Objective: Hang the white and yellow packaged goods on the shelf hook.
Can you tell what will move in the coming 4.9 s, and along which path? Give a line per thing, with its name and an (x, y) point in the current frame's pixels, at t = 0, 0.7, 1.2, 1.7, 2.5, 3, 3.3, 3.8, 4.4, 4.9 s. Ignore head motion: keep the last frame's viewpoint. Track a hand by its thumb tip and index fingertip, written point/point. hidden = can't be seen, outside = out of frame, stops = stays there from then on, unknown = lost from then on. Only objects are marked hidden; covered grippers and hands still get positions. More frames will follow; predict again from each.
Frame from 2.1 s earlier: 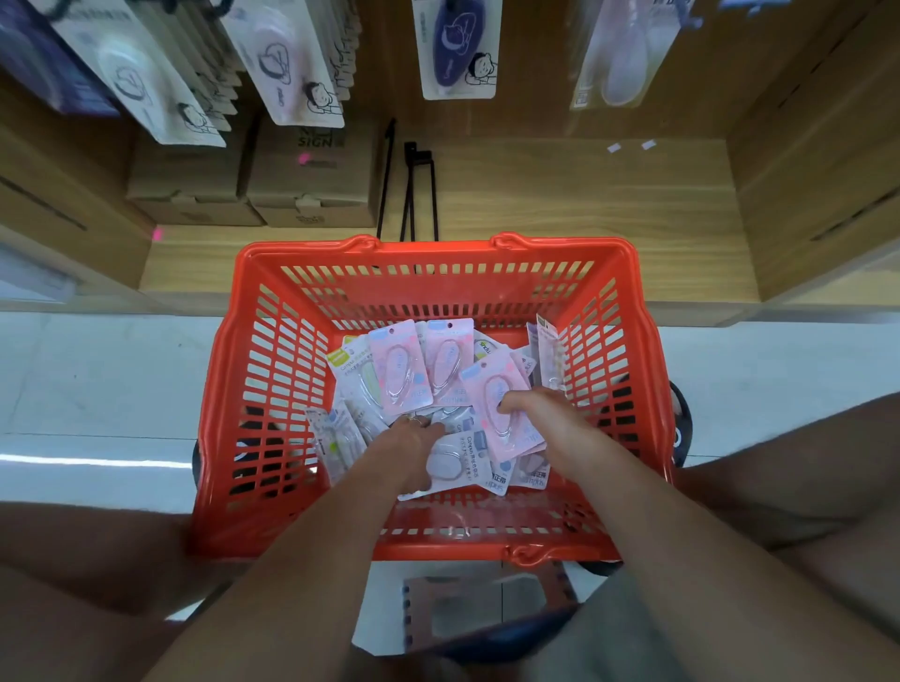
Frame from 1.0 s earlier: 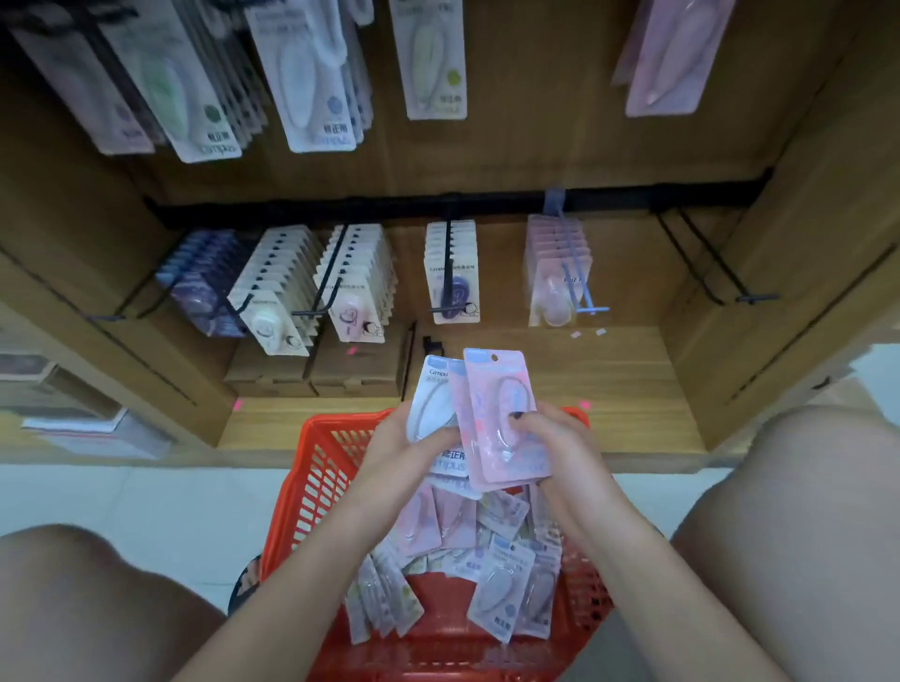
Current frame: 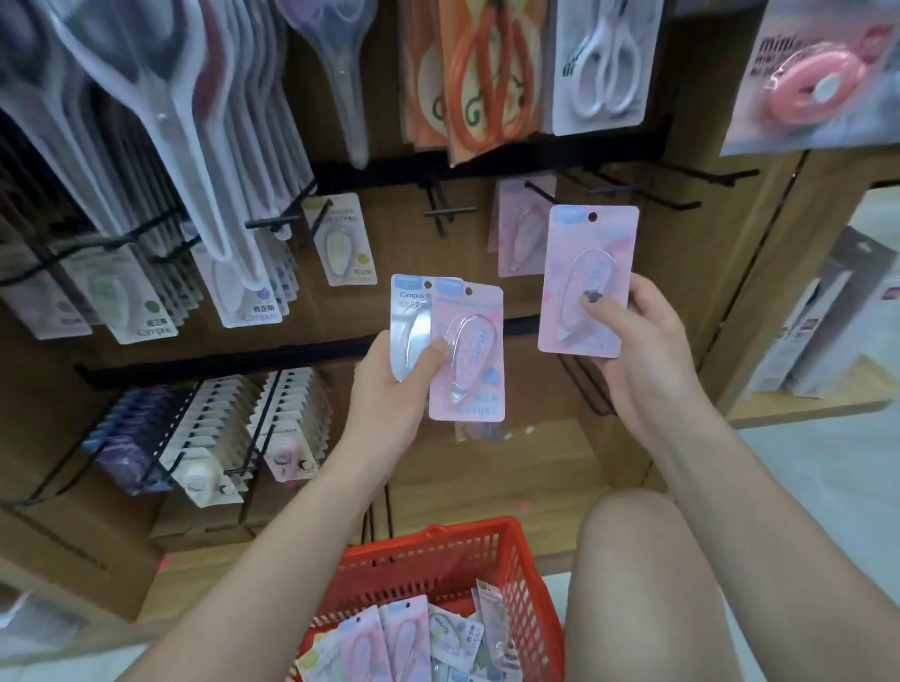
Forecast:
pink correction tape pack: (588, 280) (525, 227) (519, 215) (519, 215) (519, 215) (519, 215) (519, 215) hidden hidden hidden
pink correction tape pack: (467, 352) (438, 335) (458, 336) (564, 288) (575, 288) (577, 279) (553, 257) (531, 231) stops
white and blue correction tape pack: (411, 332) (388, 315) (409, 311) (418, 318) (420, 313) (425, 311) (431, 313) (372, 315) (271, 355) (167, 335)
white and purple correction tape pack: hidden hidden hidden (461, 333) (464, 329) (467, 326) (473, 327) (406, 327) (319, 365) (397, 313)
left hand: (435, 341)/(435, 340) (413, 320)/(408, 315) (432, 323)/(421, 316) (429, 316)/(422, 308) (432, 313)/(424, 303) (435, 312)/(428, 301) (441, 312)/(435, 302) (381, 313)/(374, 306) (279, 352)/(275, 332) (179, 343)/(169, 324)
right hand: (583, 304)/(581, 282) (529, 244)/(544, 261) (457, 337)/(465, 340) (561, 296)/(569, 280) (573, 294)/(584, 278) (576, 286)/(581, 271) (547, 255)/(552, 270) (505, 265)/(524, 288) (351, 381)/(342, 361) (429, 332)/(418, 305)

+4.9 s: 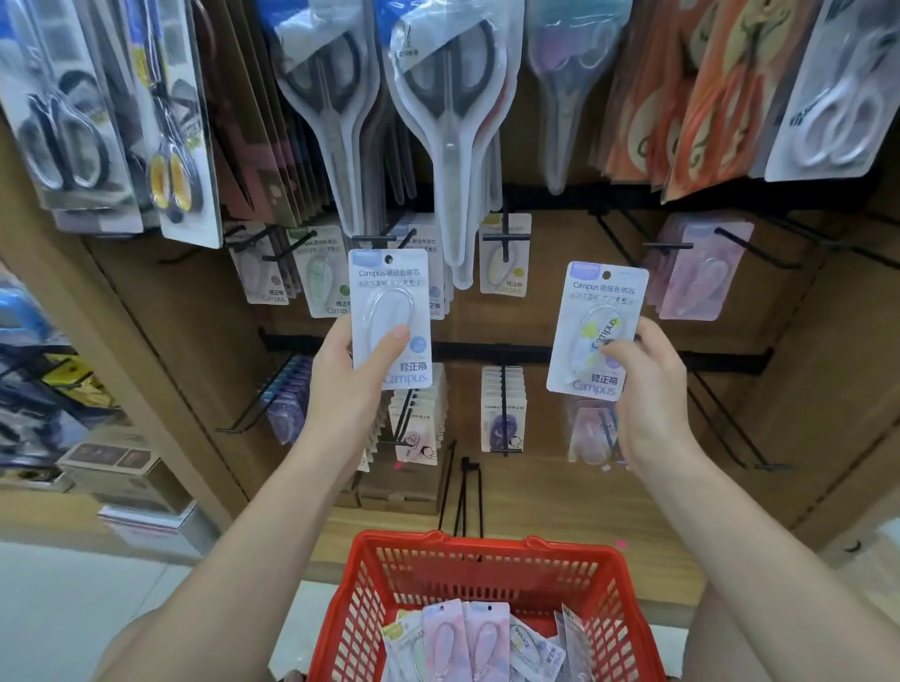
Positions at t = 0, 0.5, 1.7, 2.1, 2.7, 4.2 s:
white and blue correction tape pack: (391, 318) (394, 312) (406, 300) (410, 284) (417, 277) (417, 277)
white and purple correction tape pack: (598, 330) (618, 330) (610, 304) (592, 268) (593, 254) (593, 254)
left hand: (400, 326)/(393, 309) (402, 310)/(398, 296) (415, 304)/(413, 293) (414, 278)/(399, 281) (406, 344)/(391, 354) outside
right hand: (602, 352)/(595, 325) (627, 340)/(628, 320) (621, 302)/(625, 288) (596, 267)/(597, 262) (579, 347)/(601, 330) (452, 648)/(468, 640)

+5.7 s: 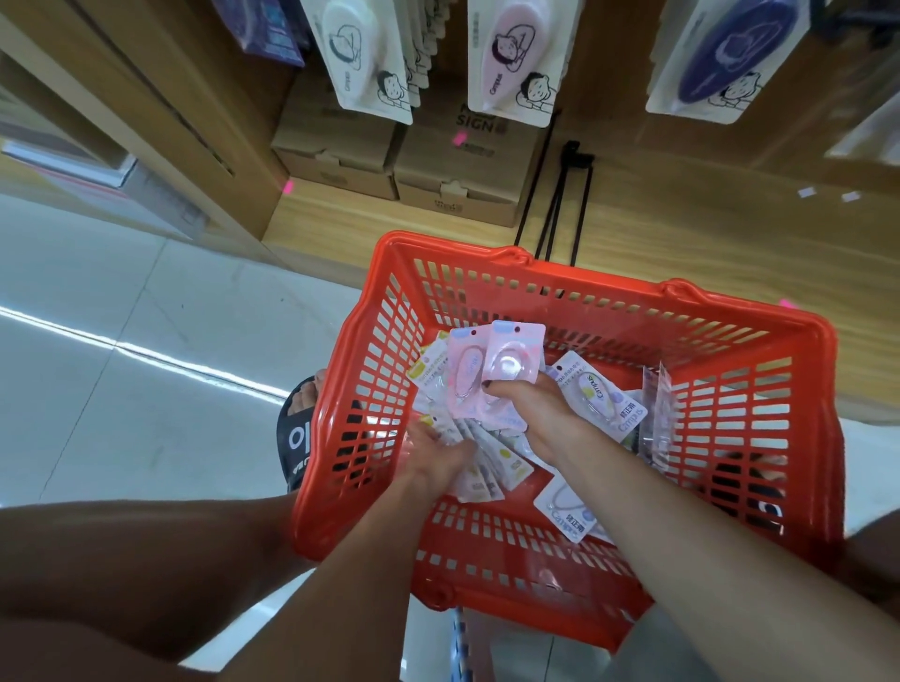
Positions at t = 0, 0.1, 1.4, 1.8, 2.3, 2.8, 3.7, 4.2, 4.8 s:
pink correction tape pack: (510, 370) (526, 372) (579, 440) (609, 440) (830, 432) hidden hidden hidden hidden
pink correction tape pack: (468, 371) (480, 375) (539, 447) (558, 441) (738, 397) hidden hidden hidden hidden
white and yellow correction tape pack: (461, 464) (472, 463) (480, 439) (479, 419) (554, 325) (737, 250) hidden hidden hidden
left hand: (472, 445)/(435, 435) (473, 431)/(447, 432) (502, 422)/(491, 413) (498, 401)/(490, 395) (610, 303)/(585, 274) outside/(884, 149) unknown
right hand: (486, 389)/(489, 374) (502, 390)/(503, 375) (548, 457)/(546, 440) (561, 449)/(554, 424) (668, 401)/(650, 359) outside unknown

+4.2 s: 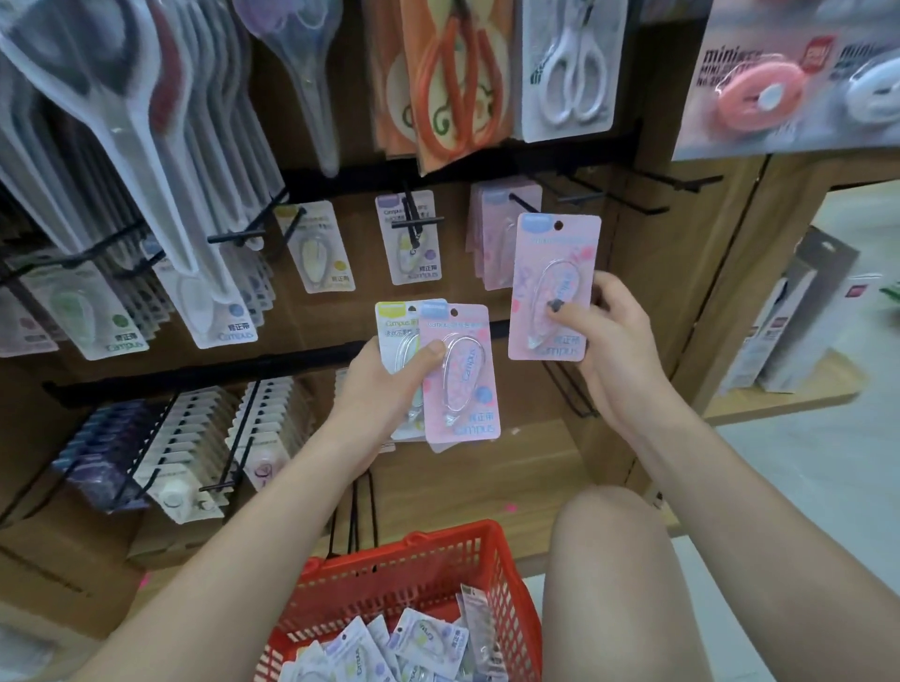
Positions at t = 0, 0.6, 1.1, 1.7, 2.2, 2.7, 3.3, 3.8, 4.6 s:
pink correction tape pack: (553, 287) (517, 243) (508, 233) (508, 233) (508, 233) hidden hidden hidden hidden
pink correction tape pack: (458, 373) (467, 355) (456, 339) (566, 296) (548, 285) (518, 248) stops
white and yellow correction tape pack: (399, 363) (412, 348) (402, 338) (428, 338) (428, 339) (390, 348) (291, 383) (204, 405) (192, 405)
white and yellow correction tape pack: hidden hidden hidden (476, 360) (477, 364) (439, 365) (318, 397) (252, 340) (227, 330)
left hand: (440, 338)/(436, 328) (451, 321)/(441, 315) (438, 307)/(432, 304) (436, 305)/(436, 306) (436, 305)/(436, 307) (395, 317)/(409, 319) (291, 353)/(316, 342) (205, 372)/(221, 358) (197, 370)/(209, 357)
right hand: (550, 311)/(558, 288) (511, 258)/(526, 267) (463, 331)/(482, 338) (552, 333)/(567, 307) (544, 304)/(546, 288) (504, 274)/(545, 284) (357, 391)/(349, 388) (318, 346)/(309, 332) (299, 337)/(290, 327)

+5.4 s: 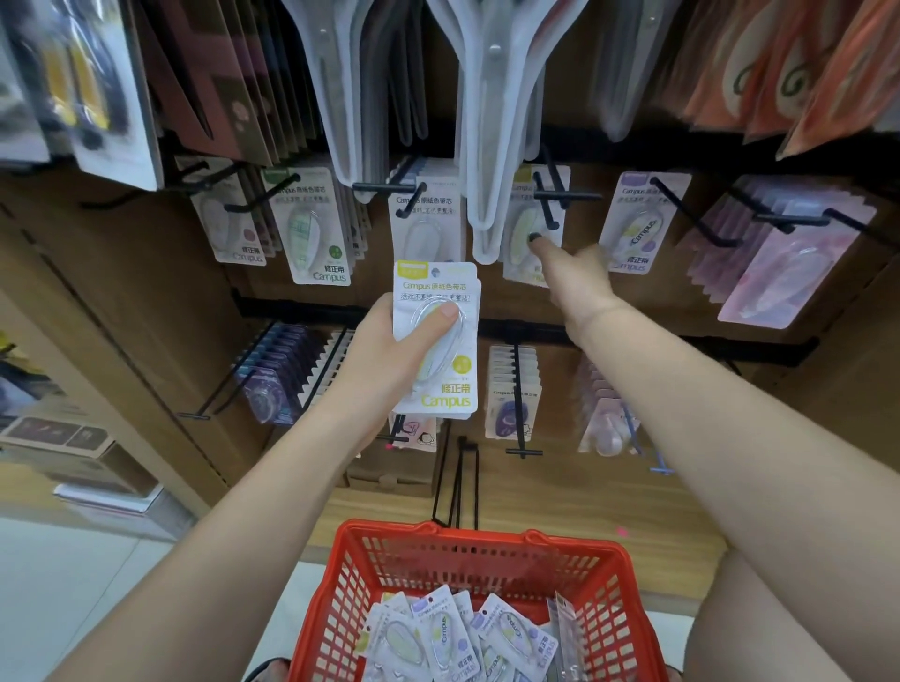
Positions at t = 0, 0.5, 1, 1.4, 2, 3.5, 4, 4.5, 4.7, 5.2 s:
white and yellow correction tape pack: (435, 337) (419, 345) (444, 352) (542, 329) (549, 319) (536, 226) stops
white and blue correction tape pack: (477, 342) (466, 324) (383, 344) (386, 311) (396, 295) (423, 241) (421, 249) stops
left hand: (448, 303)/(441, 299) (426, 311)/(433, 300) (415, 317)/(400, 309) (374, 305)/(375, 273) (383, 279)/(380, 247) (411, 263)/(372, 230) (434, 547)/(426, 542) (433, 680)/(384, 646) (431, 637)/(371, 661) (450, 644)/(381, 639)
right hand: (529, 238)/(561, 249) (425, 366)/(442, 360) (449, 384)/(448, 361) (540, 373)/(543, 339) (554, 356)/(553, 315) (527, 256)/(561, 260) (555, 533)/(564, 526) outside outside outside

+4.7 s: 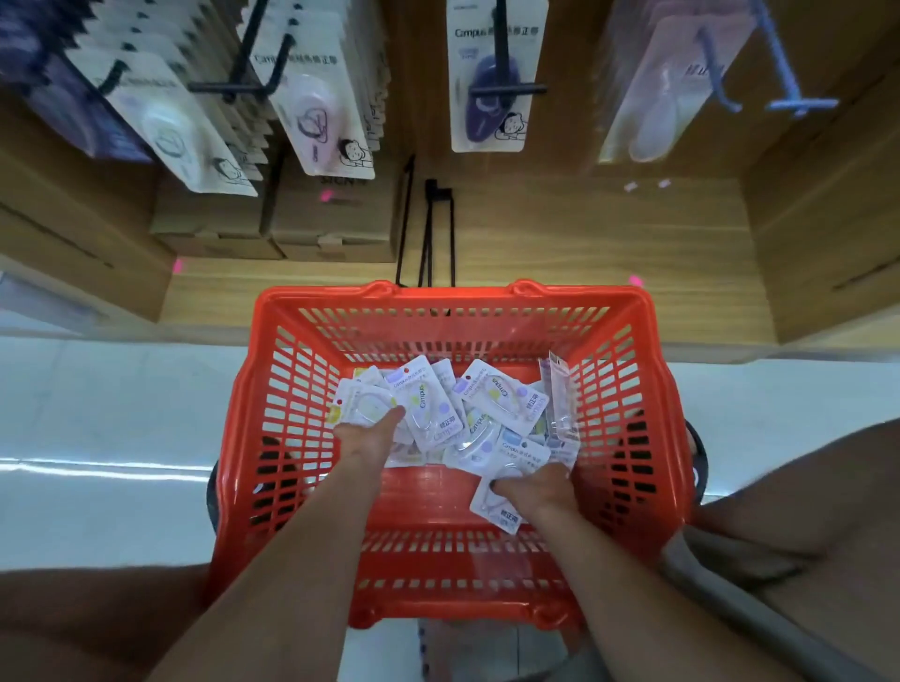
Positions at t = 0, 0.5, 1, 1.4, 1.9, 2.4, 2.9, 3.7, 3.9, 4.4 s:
white and yellow correction tape pack: (366, 408) (370, 398) (374, 389) (404, 394) (414, 400) (346, 386) (220, 308) hidden hidden hidden
white and purple correction tape pack: (425, 402) (424, 400) (427, 405) (451, 412) (456, 429) (404, 416) (345, 356) hidden hidden hidden
white and blue correction tape pack: (509, 480) (502, 476) (508, 399) (504, 409) (506, 433) (471, 417) (456, 385) hidden hidden hidden
white and purple correction tape pack: hidden hidden hidden hidden (496, 383) (452, 348) (447, 245) outside hidden hidden
left hand: (407, 406)/(348, 430) (430, 410)/(356, 411) (430, 416)/(368, 391) (452, 427)/(402, 397) (464, 432)/(413, 398) (428, 415)/(368, 358) (392, 339)/(293, 259) outside unknown
right hand: (486, 485)/(523, 478) (491, 473)/(519, 453) (506, 397)/(509, 380) (490, 407)/(498, 377) (494, 423)/(499, 404) (467, 402)/(473, 377) (463, 365)/(429, 315) (632, 84)/outside outside unknown

